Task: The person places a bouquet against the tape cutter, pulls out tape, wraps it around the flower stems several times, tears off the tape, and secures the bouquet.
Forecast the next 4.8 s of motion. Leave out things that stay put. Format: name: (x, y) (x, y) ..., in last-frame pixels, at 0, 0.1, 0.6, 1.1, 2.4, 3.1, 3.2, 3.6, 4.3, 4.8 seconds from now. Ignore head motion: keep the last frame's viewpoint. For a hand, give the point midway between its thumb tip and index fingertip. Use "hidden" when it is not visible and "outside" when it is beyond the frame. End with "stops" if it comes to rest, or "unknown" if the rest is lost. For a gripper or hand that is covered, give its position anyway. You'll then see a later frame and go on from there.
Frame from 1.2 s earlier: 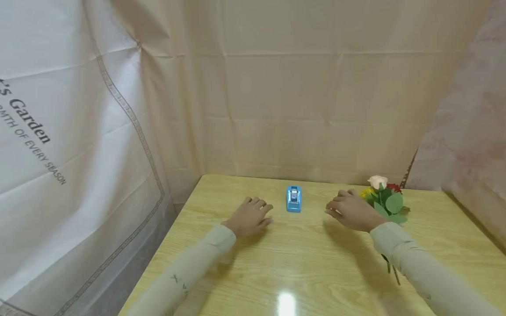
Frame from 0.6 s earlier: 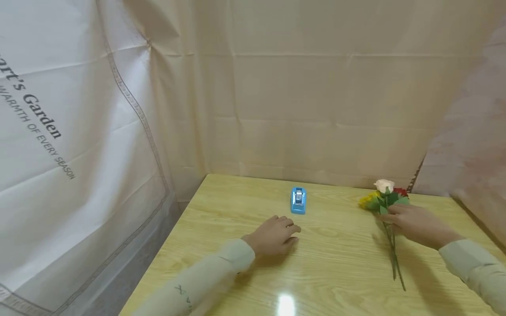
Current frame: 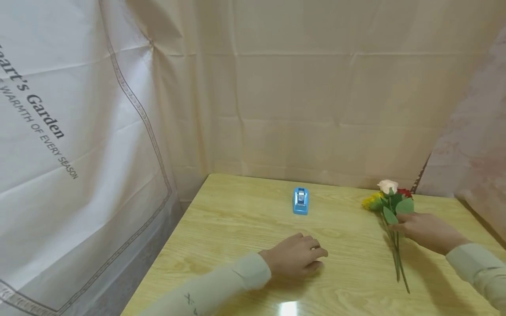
bouquet of artificial flowers: (391, 215) (392, 215) (392, 215) (391, 216) (397, 219) (406, 232) (408, 234) (403, 240) (398, 247) (385, 252)
left hand: (324, 260) (326, 262) (328, 266) (327, 268) (326, 262) (347, 260) (344, 259) (342, 264) (331, 262) (317, 259)
right hand: (399, 230) (398, 229) (399, 230) (397, 230) (394, 234) (381, 244) (379, 245) (370, 249) (363, 256) (350, 260)

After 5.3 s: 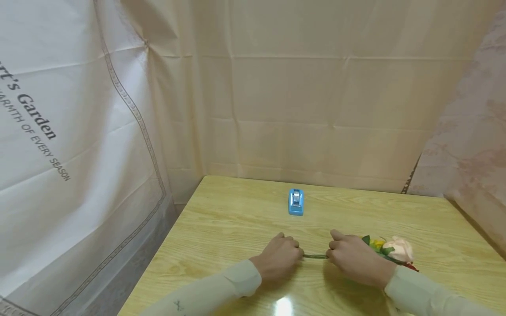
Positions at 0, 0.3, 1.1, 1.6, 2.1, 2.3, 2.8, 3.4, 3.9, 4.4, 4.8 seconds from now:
bouquet of artificial flowers: (364, 253) (358, 254) (343, 256) (338, 256) (336, 255) (336, 256) (335, 258) (330, 262) stops
left hand: (303, 260) (298, 260) (286, 258) (282, 258) (280, 258) (280, 259) (280, 259) (286, 251) (286, 212) (293, 209) (294, 210)
right hand: (333, 259) (328, 259) (316, 260) (312, 260) (306, 260) (304, 261) (304, 260) (301, 233) (306, 201) (299, 202) (298, 203)

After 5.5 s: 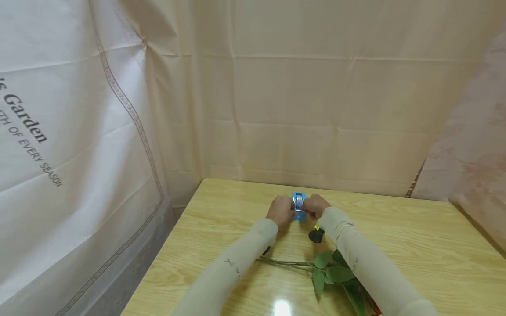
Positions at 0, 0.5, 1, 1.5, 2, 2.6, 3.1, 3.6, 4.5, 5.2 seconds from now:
strip of clear tape: hidden hidden (302, 212) (302, 215) (301, 218) (302, 226) (301, 230) (300, 233) (301, 243) (302, 252)
left hand: (297, 214) (296, 213) (297, 213) (296, 214) (296, 213) (296, 212) (296, 213) (296, 213) (293, 228) (284, 269)
right hand: (305, 208) (305, 211) (306, 218) (307, 222) (306, 227) (306, 239) (306, 244) (304, 249) (307, 256) (306, 257)

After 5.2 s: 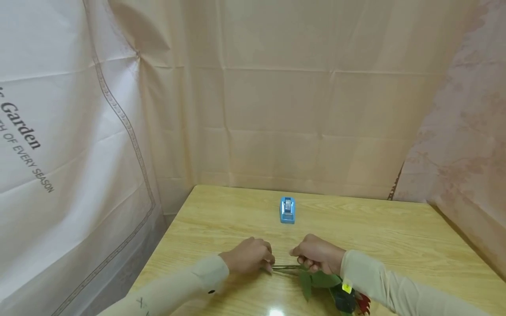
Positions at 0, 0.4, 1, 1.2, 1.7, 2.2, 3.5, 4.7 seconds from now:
bouquet of artificial flowers: (322, 276) (322, 276) (325, 278) (326, 278) (324, 275) (325, 270) (331, 253) (333, 256)
left hand: (274, 270) (275, 272) (279, 275) (278, 273) (274, 271) (276, 268) (289, 255) (293, 257)
right hand: (294, 256) (294, 257) (295, 258) (296, 258) (295, 259) (296, 258) (294, 266) (294, 268)

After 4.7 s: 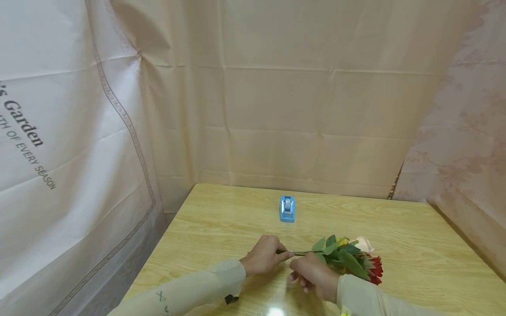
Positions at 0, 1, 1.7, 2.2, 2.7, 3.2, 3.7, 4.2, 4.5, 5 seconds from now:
right hand: (293, 266) (296, 254) (294, 255) (292, 256) (293, 259) (292, 255) stops

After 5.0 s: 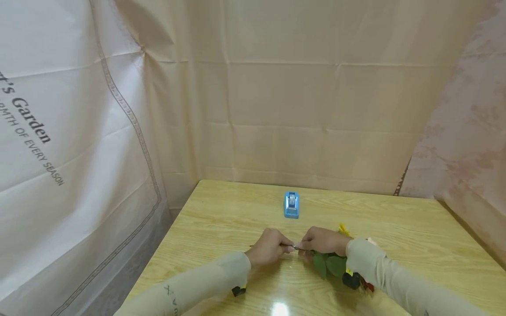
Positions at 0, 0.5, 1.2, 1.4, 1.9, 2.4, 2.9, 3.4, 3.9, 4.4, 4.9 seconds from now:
bouquet of artificial flowers: (333, 255) (332, 252) (335, 245) (335, 245) (334, 245) (336, 242) stops

